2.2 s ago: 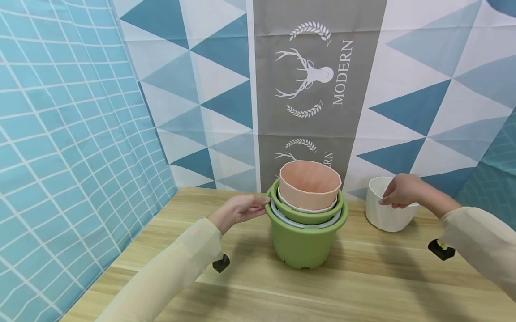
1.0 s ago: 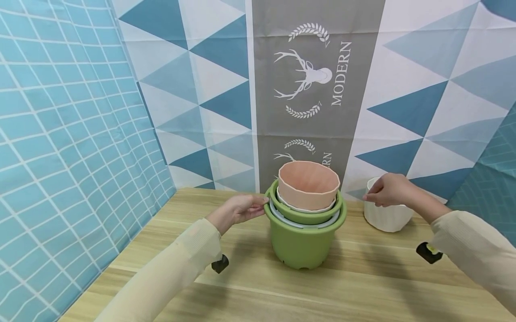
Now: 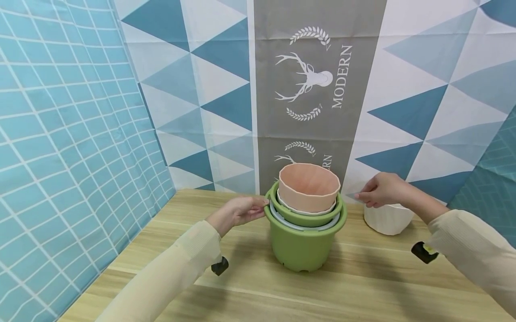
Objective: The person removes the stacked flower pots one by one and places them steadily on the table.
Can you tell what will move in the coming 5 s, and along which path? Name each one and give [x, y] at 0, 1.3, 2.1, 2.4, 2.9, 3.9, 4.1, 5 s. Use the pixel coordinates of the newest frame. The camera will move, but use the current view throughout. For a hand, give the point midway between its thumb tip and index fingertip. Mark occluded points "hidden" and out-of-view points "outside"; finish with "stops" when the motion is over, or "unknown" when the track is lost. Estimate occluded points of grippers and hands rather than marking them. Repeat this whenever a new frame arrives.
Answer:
right hand: [355, 200] [345, 185] [348, 184] [342, 180] [335, 182] [332, 190] stops

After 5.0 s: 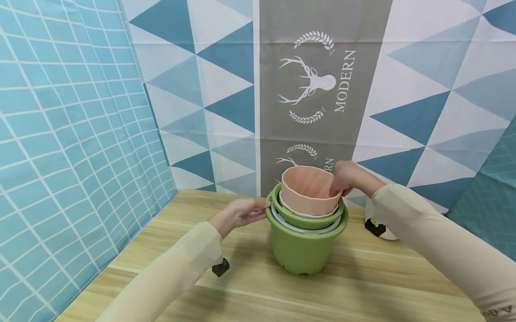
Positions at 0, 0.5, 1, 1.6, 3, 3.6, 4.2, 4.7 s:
pink ribbed flower pot: [311, 191] [311, 191] [314, 189] [314, 188] [316, 186] [318, 183] [320, 181] [322, 180]

